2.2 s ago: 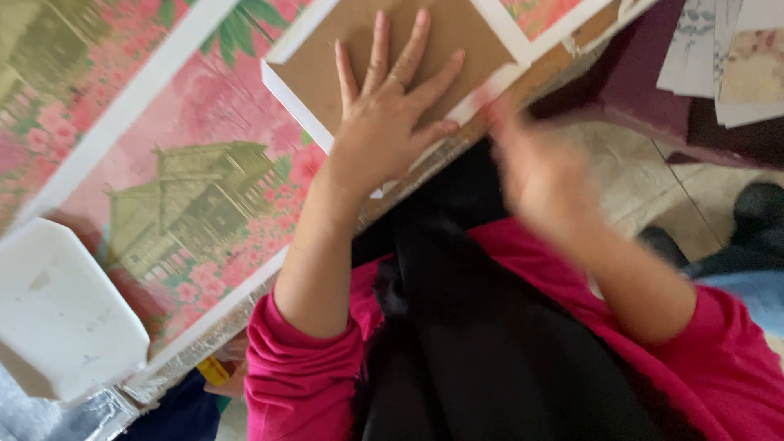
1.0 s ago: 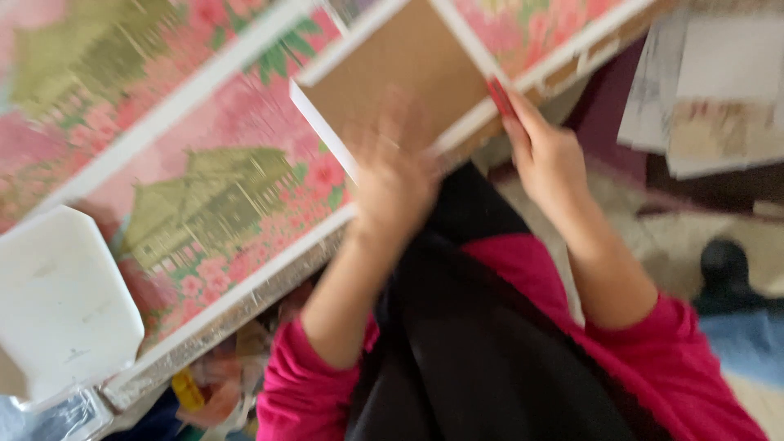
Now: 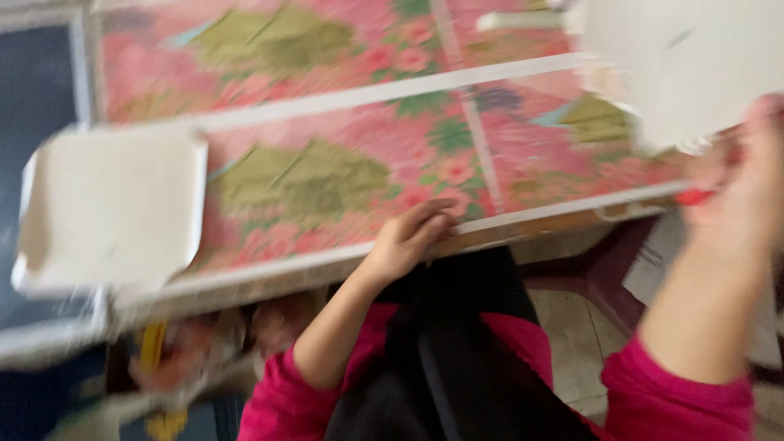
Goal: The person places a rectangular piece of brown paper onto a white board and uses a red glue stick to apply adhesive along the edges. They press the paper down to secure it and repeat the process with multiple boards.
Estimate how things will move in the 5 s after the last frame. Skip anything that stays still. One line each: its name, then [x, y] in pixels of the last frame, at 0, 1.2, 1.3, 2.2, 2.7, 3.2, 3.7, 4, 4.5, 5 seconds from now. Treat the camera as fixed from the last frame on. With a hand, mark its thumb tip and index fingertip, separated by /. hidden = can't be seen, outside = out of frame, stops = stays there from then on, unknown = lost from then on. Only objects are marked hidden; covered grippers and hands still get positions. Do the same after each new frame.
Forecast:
red stick tool: [696, 196] [521, 217] [525, 224] [528, 231] [519, 231] [585, 249] [595, 254] [635, 247] [546, 257] [629, 215]
brown board with white paper cover: [692, 61] [630, 56] [630, 56] hidden hidden hidden hidden hidden hidden hidden
brown board with white paper cover: hidden hidden hidden hidden [442, 183] [496, 191] [426, 136] [474, 193] [469, 202] [475, 167]
brown board with white paper cover: [113, 208] [387, 152] [437, 174] [449, 174] [344, 126] [164, 153] stops
left hand: [443, 218]/[458, 205] [364, 214]/[363, 201] [438, 233]/[441, 228] [477, 228]/[480, 217] [312, 170]/[294, 160] [438, 227]/[481, 225] [372, 145]/[360, 131] [406, 221]/[437, 220] [491, 256]/[492, 233] [524, 231]/[544, 182]
right hand: [766, 102]/[736, 148] [499, 234]/[490, 204] [504, 230]/[494, 205] [494, 225]/[495, 205] [491, 235]/[496, 225] [572, 245]/[558, 223] [571, 255]/[565, 236] [596, 244]/[604, 237] [527, 250]/[528, 239] [621, 231]/[626, 214]

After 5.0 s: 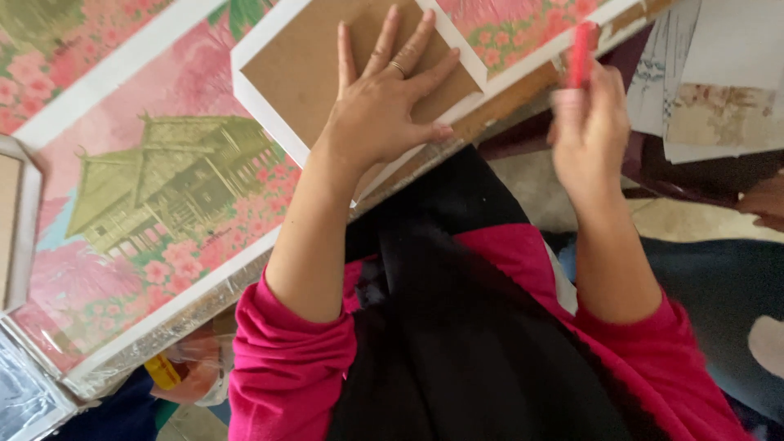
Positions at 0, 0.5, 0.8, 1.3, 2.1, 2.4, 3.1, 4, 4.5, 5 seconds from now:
red stick tool: [581, 59] [458, 128] [481, 89] [491, 81] [442, 167] [436, 184] [423, 194] [467, 172] [515, 98] [465, 128]
brown board with white paper cover: [355, 74] [357, 74] [353, 76] [353, 78] [369, 96] [367, 96] [360, 112] [369, 101] [362, 93] [361, 86]
left hand: [449, 135]/[456, 54] [441, 131]/[455, 63] [431, 134]/[426, 86] [397, 141]/[386, 110] [404, 212]/[410, 192] [402, 204]/[404, 203] [403, 206]/[402, 201] [409, 165]/[410, 151] [447, 165]/[459, 88] [437, 135]/[455, 65]
right hand: [573, 88]/[576, 59] [471, 157]/[462, 115] [491, 119]/[491, 80] [499, 111]/[500, 75] [438, 165]/[425, 143] [457, 158]/[426, 148] [413, 171]/[423, 150] [458, 158]/[445, 143] [489, 112]/[508, 77] [471, 154]/[461, 113]

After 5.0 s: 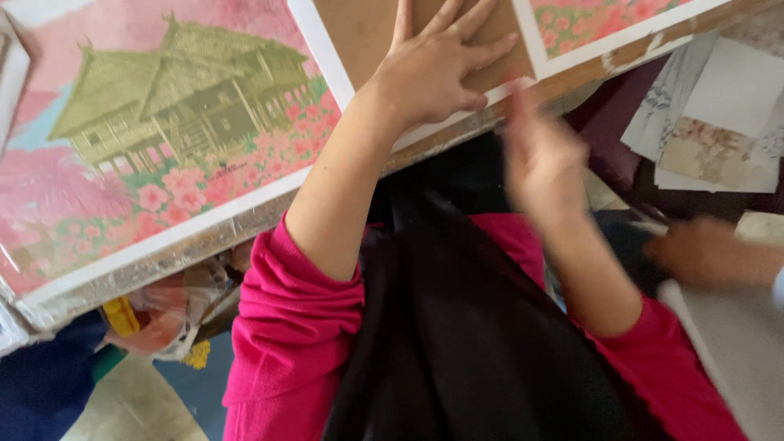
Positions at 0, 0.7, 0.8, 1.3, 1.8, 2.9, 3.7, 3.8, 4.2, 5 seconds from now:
red stick tool: [517, 100] [436, 135] [448, 118] [518, 137] [581, 155] [528, 74] [479, 97] [582, 39] [623, 88] outside
brown board with white paper cover: [416, 37] [411, 48] [410, 47] [423, 43] [476, 44] [447, 1] outside outside [447, 1] outside
left hand: [485, 104]/[517, 36] [407, 129]/[399, 95] [401, 122]/[398, 92] [384, 86]/[391, 75] [488, 181]/[475, 135] [491, 77]/[524, 26] [395, 80]/[418, 57] [407, 66]/[415, 61] [374, 113]/[416, 62] [316, 136]/[323, 121]
right hand: [514, 129]/[520, 83] [448, 178]/[439, 132] [465, 157]/[450, 117] [447, 174]/[435, 157] [560, 155]/[575, 138] [531, 123]/[538, 57] [505, 129]/[502, 101] [580, 71]/[592, 29] [589, 99]/[605, 91] outside

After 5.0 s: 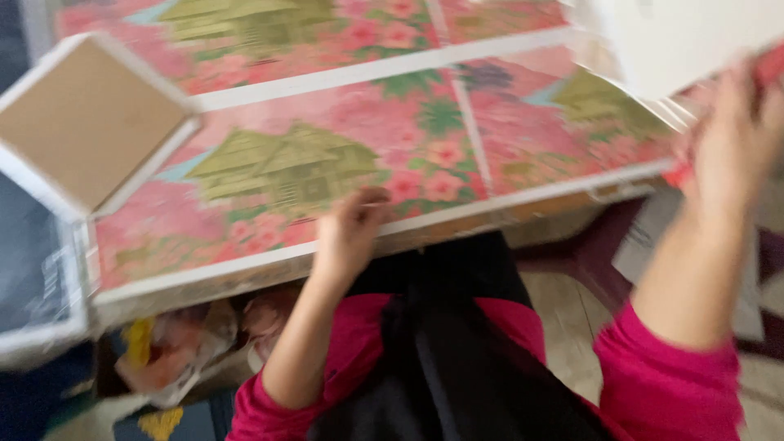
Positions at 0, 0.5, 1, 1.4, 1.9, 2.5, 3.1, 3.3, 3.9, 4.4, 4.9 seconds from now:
red stick tool: [725, 116] [587, 213] [612, 219] [629, 223] [519, 250] [521, 202] [519, 190] [470, 212] [581, 241] [563, 256] [623, 191]
brown board with white paper cover: [680, 31] [670, 35] [660, 39] [653, 42] stops
brown board with white paper cover: [92, 123] [148, 132] [335, 106] [458, 173] [445, 188] [447, 146] [442, 149] [447, 147] [498, 178] [508, 182] [497, 147]
left hand: [382, 210]/[389, 201] [216, 184]/[202, 157] [293, 162]/[276, 169] [356, 192]/[393, 190] [478, 239]/[478, 217] [496, 204]/[515, 161] [433, 215]/[428, 184] [422, 203]/[428, 184] [473, 249]/[469, 211] [498, 228]/[515, 202] [545, 198]/[561, 148]
right hand: [745, 62]/[725, 85] [564, 203]/[558, 200] [582, 217]/[585, 206] [595, 220]/[600, 205] [500, 245]/[506, 229] [539, 232]/[549, 200] [520, 223]/[527, 189] [474, 251]/[477, 216] [559, 250]/[567, 241] [543, 248]/[555, 233] [600, 199]/[630, 181]

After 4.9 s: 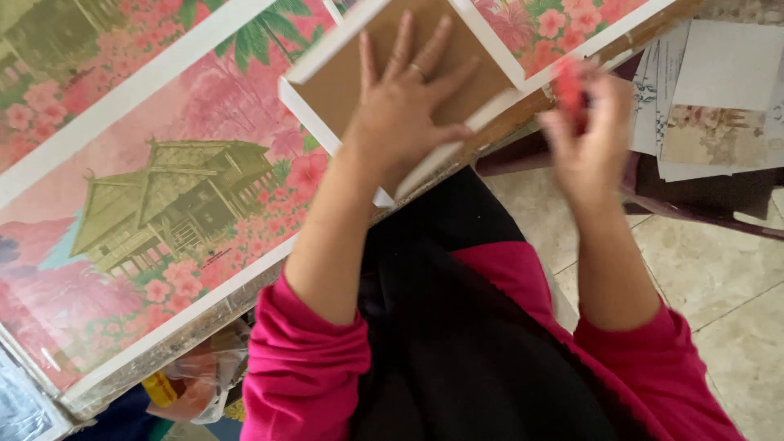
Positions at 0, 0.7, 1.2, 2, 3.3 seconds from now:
red stick tool: [571, 96] [496, 107] [414, 168] [440, 82] outside
brown board with white paper cover: [398, 88] [390, 86] [381, 81] [72, 162] outside
left hand: [476, 136]/[479, 59] [425, 184]/[436, 91] [403, 184]/[399, 99] [123, 248]/[93, 245] outside
right hand: [547, 111]/[581, 74] [499, 155]/[496, 118] [451, 189]/[430, 155] [452, 127]/[464, 69] outside

